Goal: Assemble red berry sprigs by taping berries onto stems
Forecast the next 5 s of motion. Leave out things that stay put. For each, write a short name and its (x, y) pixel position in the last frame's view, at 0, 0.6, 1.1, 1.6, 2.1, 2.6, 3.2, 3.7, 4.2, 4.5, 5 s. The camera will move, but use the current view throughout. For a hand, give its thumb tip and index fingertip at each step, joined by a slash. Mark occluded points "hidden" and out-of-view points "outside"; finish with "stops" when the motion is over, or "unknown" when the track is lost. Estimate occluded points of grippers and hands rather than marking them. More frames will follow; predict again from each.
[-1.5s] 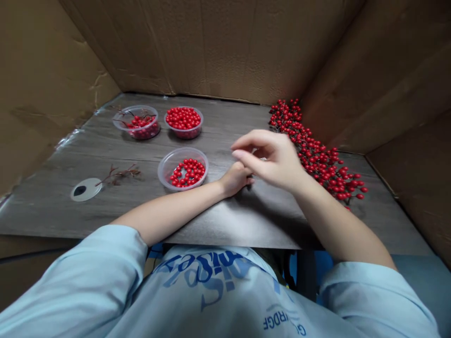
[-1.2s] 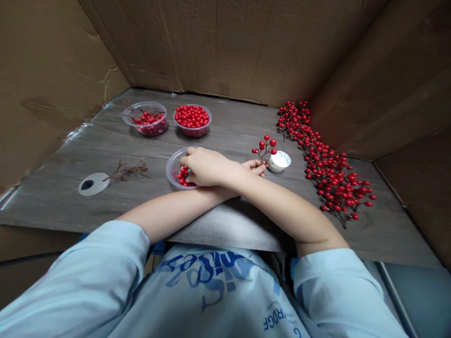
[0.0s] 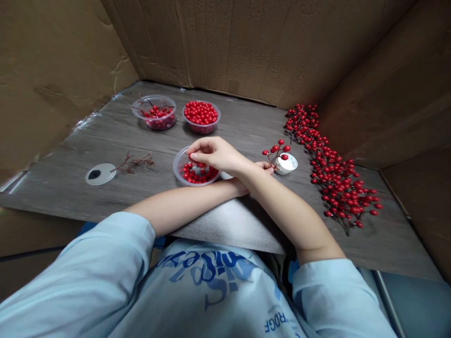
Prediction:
red berry sprig: (278, 151) (282, 154) (302, 160) (308, 166) (305, 164) (300, 166) (300, 165) (302, 163) (304, 162) (298, 152) (284, 154)
single red berry: (190, 155) (292, 171) (319, 165) hidden hidden hidden hidden hidden hidden hidden (307, 170)
single red berry: hidden (298, 184) (324, 178) hidden hidden hidden hidden hidden hidden hidden (309, 182)
left hand: (273, 171)/(272, 171) (276, 168)/(274, 170) (285, 162)/(287, 164) (296, 160)/(294, 161) (295, 158)/(292, 158) (285, 159)/(284, 159) (284, 159)/(282, 161) (286, 157)/(284, 159) (289, 165)/(287, 166) (288, 162)/(283, 163) (285, 171)/(277, 168)
right hand: (190, 156)/(185, 157) (293, 173)/(292, 166) (321, 165)/(318, 159) (314, 175)/(308, 175) (315, 172)/(305, 167) (314, 170)/(304, 168) (314, 169)/(304, 168) (316, 169)/(306, 165) (321, 168)/(311, 165) (323, 164)/(316, 158) (306, 172)/(308, 167)

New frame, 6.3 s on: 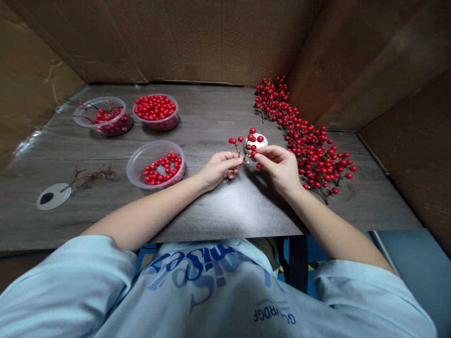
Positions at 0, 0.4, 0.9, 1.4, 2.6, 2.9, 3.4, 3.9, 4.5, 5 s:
single red berry: (254, 155) (253, 156) (252, 157) (250, 158) (249, 160) stops

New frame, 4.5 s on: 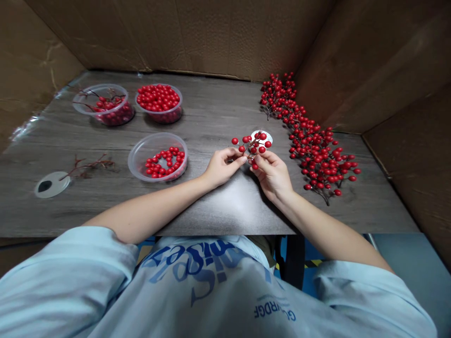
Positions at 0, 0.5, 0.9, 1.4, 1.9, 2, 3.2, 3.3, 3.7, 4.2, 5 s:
red berry sprig: (252, 144) (252, 143) (247, 139) (249, 142) (248, 139) (247, 138) (243, 135) (244, 136) (250, 143) (252, 147) (254, 150)
single red berry: (251, 160) (251, 158) (251, 157) (250, 159) (251, 157) (251, 157) (248, 151) (248, 151) hidden hidden hidden
left hand: (248, 159)/(247, 159) (249, 159)/(246, 159) (249, 154)/(244, 156) (249, 157)/(246, 157) (251, 156)/(247, 156) (250, 156)/(245, 155) (244, 151)/(241, 152) (242, 151)/(240, 153) (243, 152)/(240, 157) stops

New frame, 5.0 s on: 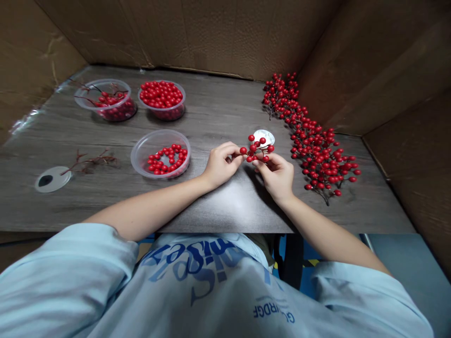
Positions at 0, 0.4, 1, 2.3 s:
red berry sprig: (256, 149) (257, 150) (254, 146) (292, 104)
left hand: (246, 155)/(244, 158) (246, 155)/(244, 159) (247, 153)/(245, 156) (299, 98)/(297, 98)
right hand: (254, 160)/(255, 159) (254, 160)/(254, 159) (253, 159)/(255, 156) (298, 112)/(289, 101)

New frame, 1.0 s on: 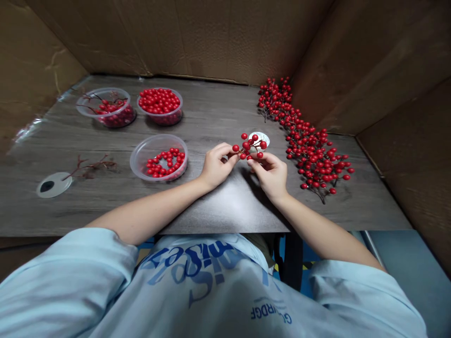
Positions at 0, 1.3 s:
red berry sprig: (249, 147) (285, 107)
left hand: (243, 154)/(241, 157) (291, 101)/(289, 101)
right hand: (248, 160)/(250, 157) (290, 115)/(282, 104)

